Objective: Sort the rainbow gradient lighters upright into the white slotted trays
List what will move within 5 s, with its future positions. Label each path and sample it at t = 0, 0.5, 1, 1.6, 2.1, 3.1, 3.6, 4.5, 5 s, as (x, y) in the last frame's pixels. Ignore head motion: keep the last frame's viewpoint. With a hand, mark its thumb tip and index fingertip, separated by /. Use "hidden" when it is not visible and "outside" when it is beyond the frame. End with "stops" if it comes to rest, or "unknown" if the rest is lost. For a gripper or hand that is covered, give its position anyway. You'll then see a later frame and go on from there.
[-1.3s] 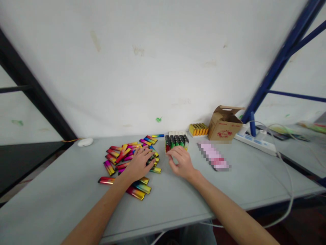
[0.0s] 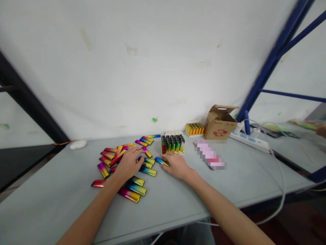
blue-yellow gradient lighter: (161, 161) (170, 147) (173, 146) (176, 146) (175, 148) (175, 149) (175, 149) (174, 149) (178, 147)
right hand: (162, 164)/(161, 159) (172, 143)/(166, 145) (172, 141)/(170, 141) (179, 138)/(175, 147) (176, 142)/(176, 149) (175, 145)/(174, 149) (176, 144)/(174, 149) (176, 145)/(173, 145) (177, 139)/(175, 143)

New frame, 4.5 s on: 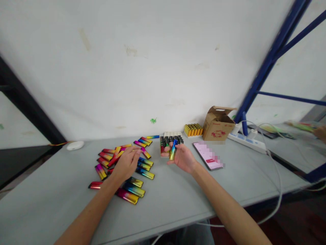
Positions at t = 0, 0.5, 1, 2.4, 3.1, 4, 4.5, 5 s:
magenta-yellow gradient lighter: (146, 153) (146, 153) (146, 153) (146, 153) (158, 161) (176, 148) stops
left hand: (140, 151)/(143, 152) (141, 151)/(144, 153) (141, 152)/(143, 153) (148, 161)/(149, 156) (143, 157)/(146, 156) (140, 154)/(142, 155) (151, 166)/(151, 159) (154, 171)/(153, 161)
right hand: (175, 146)/(172, 146) (176, 140)/(174, 144) (170, 147)/(171, 142) (171, 152)/(167, 149) (160, 164)/(161, 162) (172, 147)/(171, 149) (174, 145)/(172, 141) (180, 139)/(170, 145)

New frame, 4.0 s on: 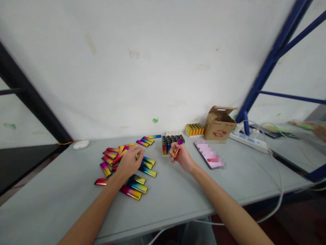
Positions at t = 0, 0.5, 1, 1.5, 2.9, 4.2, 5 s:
magenta-yellow gradient lighter: (178, 147) (179, 145) (180, 147) (176, 150) (178, 150) (176, 150) (185, 139)
left hand: (143, 152)/(145, 153) (154, 164)/(153, 158) (156, 169)/(155, 159) stops
right hand: (174, 146)/(173, 148) (176, 144)/(174, 140) (181, 138)/(172, 144) (176, 143)/(177, 154) (176, 144)/(178, 153) (175, 143)/(176, 152) (179, 139)/(179, 138)

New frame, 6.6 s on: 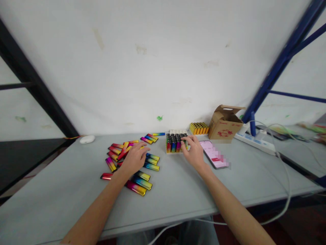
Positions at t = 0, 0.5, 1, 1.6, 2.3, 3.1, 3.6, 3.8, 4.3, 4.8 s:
blue-yellow gradient lighter: (153, 157) (159, 159) (163, 158) (168, 151) (176, 149) (176, 151) (175, 154) (175, 154) (173, 155) (177, 149)
left hand: (146, 152)/(150, 151) (152, 157)/(156, 156) (148, 153)/(149, 153) (145, 149)/(146, 150) stops
right hand: (183, 143)/(180, 141) (165, 165)/(158, 161) (168, 161)/(165, 157) (171, 151)/(165, 151) (181, 140)/(174, 146) (178, 145)/(177, 151) (176, 149)/(174, 152) (175, 149)/(174, 153) (174, 147)/(172, 153) (177, 147)/(175, 145)

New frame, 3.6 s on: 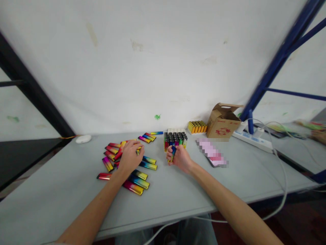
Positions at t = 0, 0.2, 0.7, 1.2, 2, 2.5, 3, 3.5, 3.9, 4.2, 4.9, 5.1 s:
blue-yellow gradient lighter: (173, 153) (172, 153) (171, 154) (175, 148) (184, 139) (183, 143) (182, 144) stops
left hand: (142, 147)/(144, 147) (142, 147)/(144, 147) (143, 146)/(144, 147) (142, 147)/(143, 147) (143, 148)/(145, 148) (143, 148)/(145, 147) (142, 146)/(144, 146) (138, 144)/(140, 144) (139, 144)/(140, 144) (139, 144)/(141, 144) (127, 145)/(130, 137) (128, 145)/(132, 140)
right hand: (174, 148)/(172, 151) (173, 148)/(172, 152) (172, 146)/(170, 152) (175, 146)/(173, 144) (182, 143)/(181, 137) (183, 145)/(182, 139) (183, 144)/(182, 140) (186, 142)/(184, 139) (185, 143)/(183, 140) (186, 143)/(184, 140) (147, 172)/(141, 160) (148, 167)/(146, 161)

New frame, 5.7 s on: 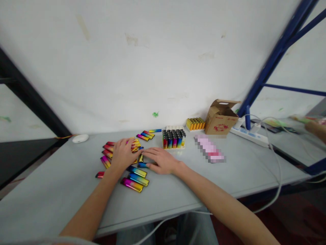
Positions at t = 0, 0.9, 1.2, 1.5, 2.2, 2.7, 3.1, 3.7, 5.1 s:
blue-gold gradient lighter: (140, 154) (148, 149) stops
pink-gold gradient lighter: hidden (127, 163) (127, 163) (129, 163) (141, 161) stops
left hand: (141, 148)/(135, 140) (129, 155)/(125, 155) (134, 158)/(130, 157) (138, 155)/(134, 154) (133, 145)/(135, 144) (130, 147)/(128, 150) (132, 156)/(127, 157) (128, 149)/(129, 149) (139, 151)/(141, 148)
right hand: (147, 166)/(142, 156) (148, 160)/(147, 153) (144, 168)/(139, 158) (139, 175)/(134, 164) (144, 162)/(142, 160) (145, 161)/(146, 161) (147, 161)/(146, 159) (147, 160)/(147, 159) (146, 159)/(146, 155)

